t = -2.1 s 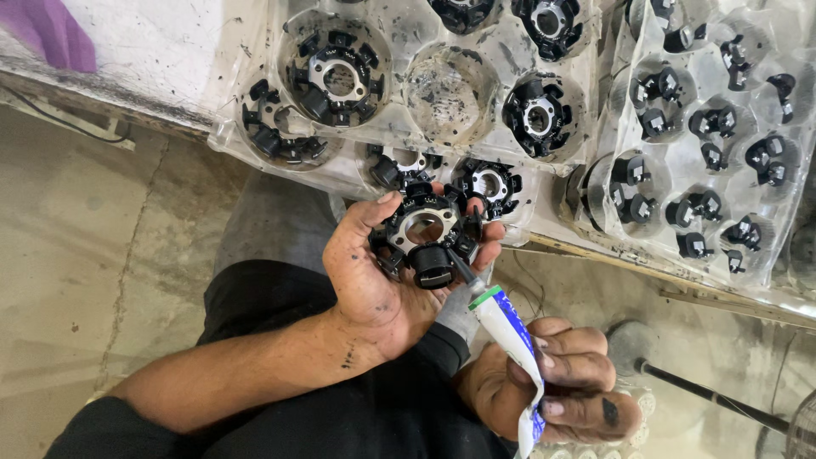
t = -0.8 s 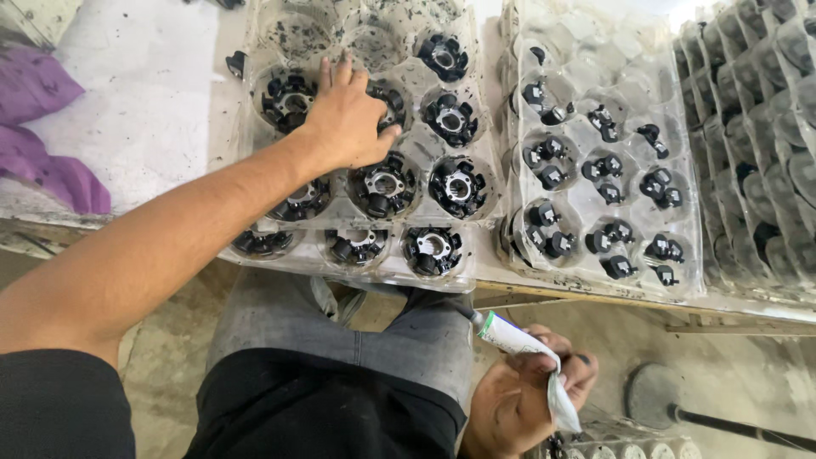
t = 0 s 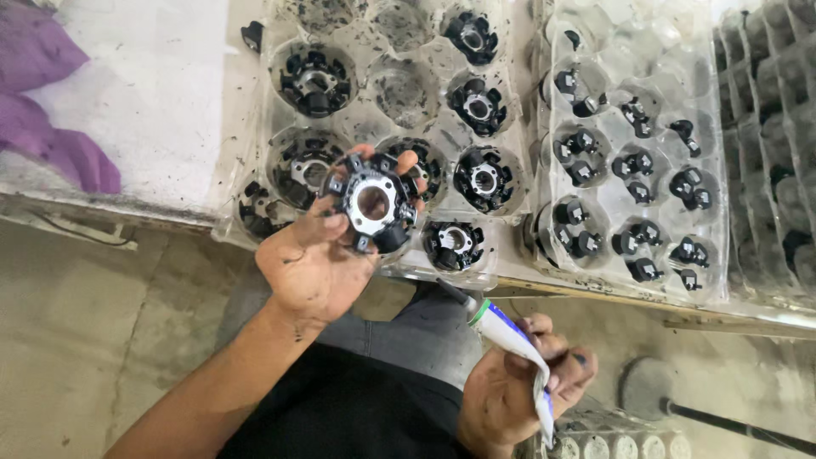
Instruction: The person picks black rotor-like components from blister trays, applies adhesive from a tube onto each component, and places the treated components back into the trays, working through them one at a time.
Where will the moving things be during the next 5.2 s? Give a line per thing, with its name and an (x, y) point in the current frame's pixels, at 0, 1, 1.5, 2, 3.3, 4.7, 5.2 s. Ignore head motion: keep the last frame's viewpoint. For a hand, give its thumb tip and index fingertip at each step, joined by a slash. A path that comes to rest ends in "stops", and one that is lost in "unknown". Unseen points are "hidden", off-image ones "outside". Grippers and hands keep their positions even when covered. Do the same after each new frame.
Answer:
white and blue adhesive tube: (513, 339) (491, 381) (494, 383) (511, 373) (530, 371) (529, 356) (548, 328)
black rotor with silver hub: (374, 203) (414, 269) (409, 278) (409, 281) (394, 248) (417, 113) (417, 113)
black rotor with silver hub: (483, 180) (483, 180) (483, 180) (483, 180) (483, 180) (502, 194) (496, 246)
left hand: (341, 217)/(372, 160) (401, 279)/(435, 252) (377, 262)/(415, 237) (371, 257)/(413, 242) (349, 209)/(401, 206) (505, 227)/(476, 185) (493, 287)/(455, 238)
right hand: (523, 353)/(550, 373) (502, 401)/(542, 430) (506, 409)/(538, 436) (526, 387)/(561, 431) (549, 384)/(580, 416) (548, 362)/(565, 375) (573, 340)/(566, 329)

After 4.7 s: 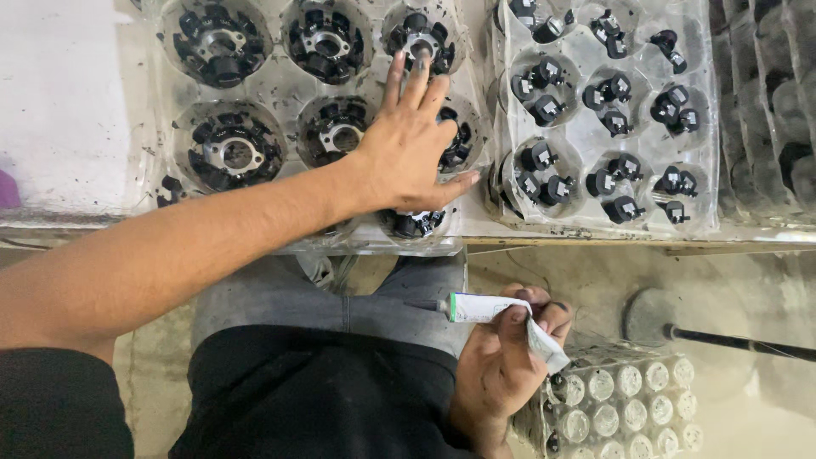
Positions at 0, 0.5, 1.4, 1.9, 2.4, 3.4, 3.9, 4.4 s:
white and blue adhesive tube: (500, 311) (522, 279) (516, 307) (487, 349) (476, 356) (485, 361) (519, 339) (477, 357)
black rotor with silver hub: (451, 140) (411, 208) (359, 249) (367, 267) (369, 272) (379, 274) (366, 258) (373, 263)
left hand: (469, 177)/(434, 135) (440, 247)/(396, 198) (309, 241)/(370, 190) (354, 291)/(396, 230) (352, 297)/(403, 237) (344, 279)/(399, 237) (311, 238)/(365, 205) (328, 233)/(381, 211)
right hand: (518, 315)/(539, 325) (547, 288)/(540, 277) (543, 314)/(545, 283) (515, 384)/(525, 373) (504, 389)/(518, 383) (511, 401)/(533, 397) (550, 378)/(559, 364) (471, 390)/(506, 399)

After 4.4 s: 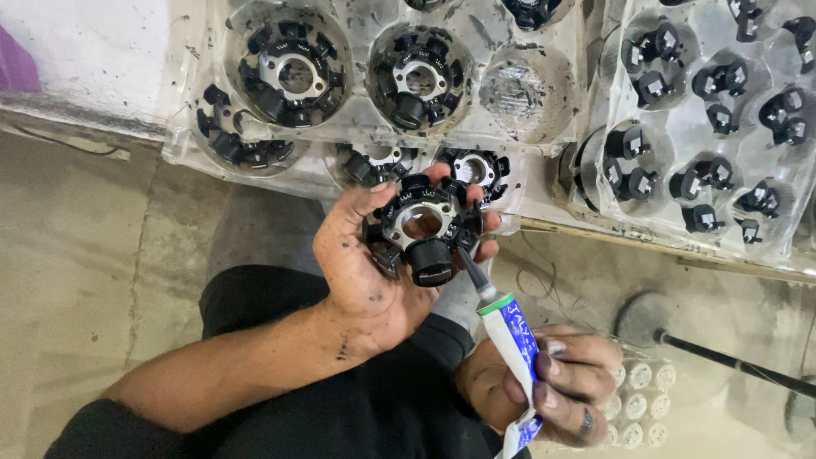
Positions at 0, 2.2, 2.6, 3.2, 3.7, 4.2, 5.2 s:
white and blue adhesive tube: (514, 344) (520, 267) (529, 263) (503, 266) (529, 282) (497, 340) (509, 325)
black rotor with silver hub: (423, 227) (522, 94) stops
black rotor with silver hub: (530, 9) hidden hidden (472, 168) (364, 157) (399, 220) (402, 225)
right hand: (504, 377)/(538, 393) (551, 275)/(532, 246) (568, 278)/(540, 241) (541, 259)/(517, 236) (537, 296)/(562, 282) (499, 372)/(531, 393) (529, 349)/(560, 368)

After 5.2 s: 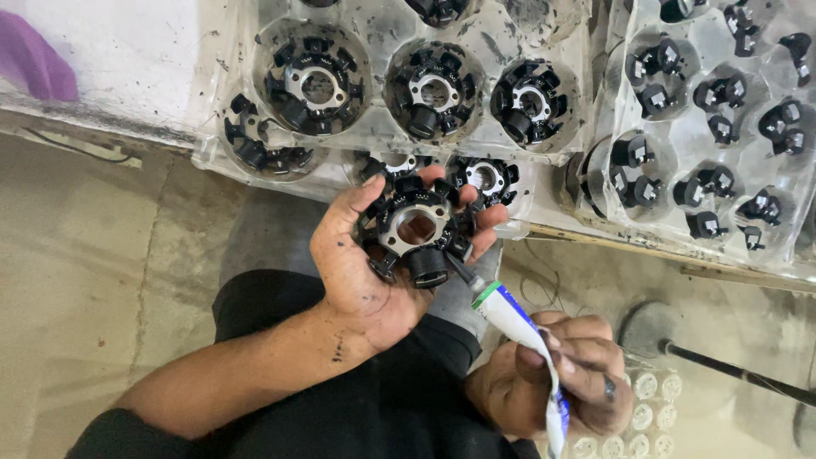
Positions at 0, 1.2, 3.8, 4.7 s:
white and blue adhesive tube: (518, 326) (527, 378) (564, 332) (515, 357)
black rotor with silver hub: (416, 228) (445, 261) (540, 15) (540, 15)
black rotor with silver hub: hidden hidden outside (431, 180)
left hand: (368, 173)/(437, 172) (440, 286)/(469, 228) outside (387, 153)/(458, 97)
right hand: (538, 350)/(569, 369) (546, 416)/(576, 442) (596, 343)/(595, 334) (505, 397)/(545, 415)

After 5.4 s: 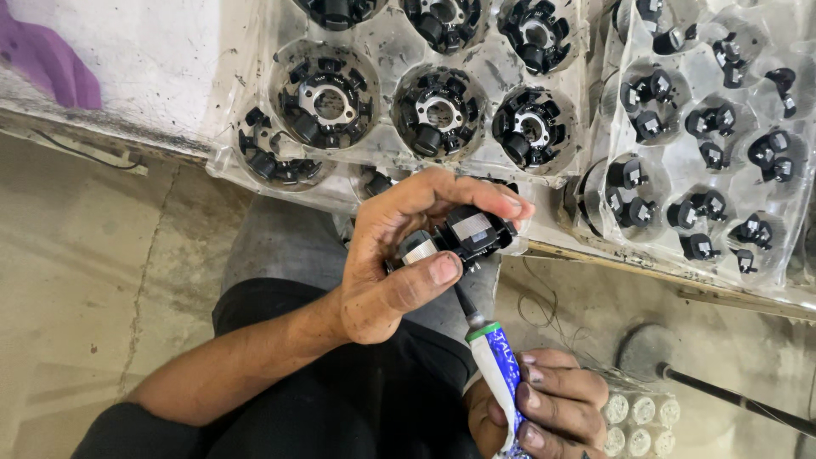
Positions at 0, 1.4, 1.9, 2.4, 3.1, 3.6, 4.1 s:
white and blue adhesive tube: (498, 372) (544, 353) (512, 357) (511, 354) (566, 363) (523, 359) (579, 320)
black rotor with silver hub: (456, 240) (438, 231) (445, 248) (443, 251) (442, 179) hidden hidden
left hand: (449, 263)/(484, 214) (395, 183)/(455, 174) (410, 200)/(459, 208) (408, 203)/(457, 209) (406, 122)/(467, 136) outside outside
right hand: (490, 398)/(525, 420) (547, 370)/(576, 409) (500, 380)/(536, 422) (512, 379)/(543, 420) (591, 392)/(618, 434) (526, 366)/(554, 406) (598, 322)/(586, 307)

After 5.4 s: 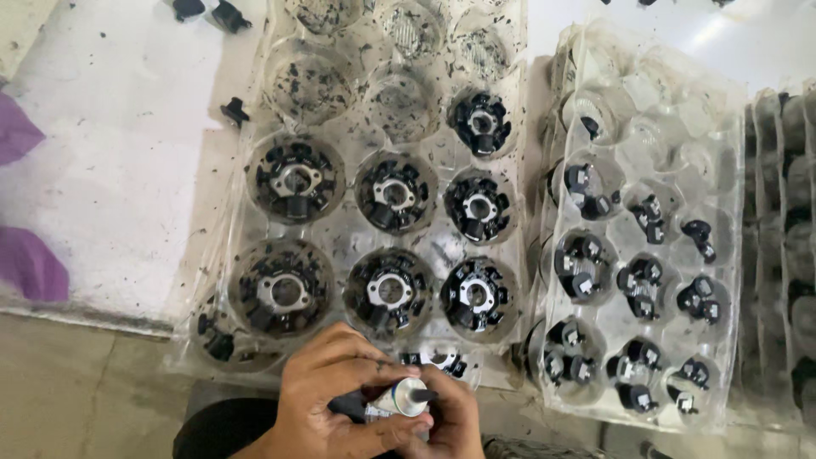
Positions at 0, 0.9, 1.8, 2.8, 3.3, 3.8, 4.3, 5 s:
white and blue adhesive tube: (398, 399) (506, 177) outside outside (739, 58) (488, 375) (423, 391) (484, 375)
black rotor with silver hub: (390, 292) (390, 292) (390, 292) (567, 293) (580, 347) (624, 339) stops
black rotor with silver hub: (394, 193) (394, 193) (394, 193) (572, 197) (605, 267) (643, 254) stops
black rotor with silver hub: (476, 293) (476, 293) (476, 293) (607, 324) (646, 374) (684, 369) stops
black rotor with silver hub: (478, 205) (478, 205) (478, 205) (617, 236) (671, 296) (701, 289) stops
black rotor with silver hub: (481, 122) (481, 122) (481, 122) (658, 161) (692, 219) (712, 215) stops
clear stained blister tray: (389, 140) (389, 140) (389, 140) (612, 82) (625, 191) (649, 201) stops
left hand: (421, 424)/(401, 369) (327, 342)/(336, 333) (346, 376)/(328, 382) (552, 346)/(540, 348) (536, 417)/(528, 413) (457, 400)/(450, 322) (411, 415)/(408, 364) (401, 354)/(406, 316)
right hand: (393, 428)/(391, 382) (491, 202)/(481, 188) (434, 16)/outside (763, 17)/outside (701, 100)/(725, 78) (445, 386)/(476, 370) (420, 427)/(450, 360) (498, 387)/(490, 370)

